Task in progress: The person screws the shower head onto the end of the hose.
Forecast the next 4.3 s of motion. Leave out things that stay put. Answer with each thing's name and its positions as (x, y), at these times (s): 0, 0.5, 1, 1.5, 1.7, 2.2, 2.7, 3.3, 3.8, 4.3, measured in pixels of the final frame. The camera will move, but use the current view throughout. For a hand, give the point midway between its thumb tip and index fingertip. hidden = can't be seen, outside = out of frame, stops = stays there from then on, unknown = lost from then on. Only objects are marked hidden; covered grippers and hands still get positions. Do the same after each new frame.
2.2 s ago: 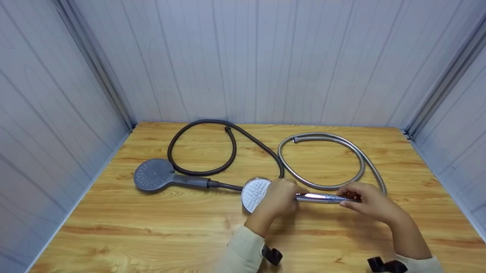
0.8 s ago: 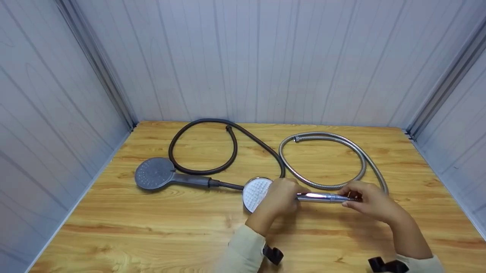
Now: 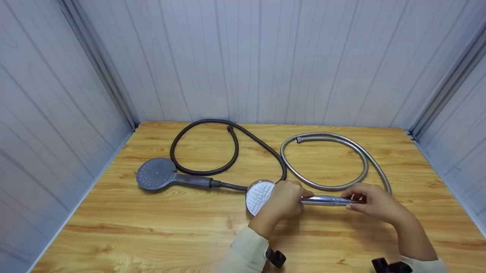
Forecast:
chrome shower head with white face: (261, 196) (265, 199) (273, 196) (283, 194) (285, 194) (291, 191) (294, 190) (294, 188) (296, 183) (296, 181)
left hand: (304, 197) (309, 200) (317, 203) (327, 201) (330, 201) (332, 198) (333, 199) (332, 200) (335, 195) (331, 193)
right hand: (341, 201) (346, 204) (355, 207) (364, 208) (367, 208) (367, 209) (366, 210) (365, 209) (364, 205) (364, 203)

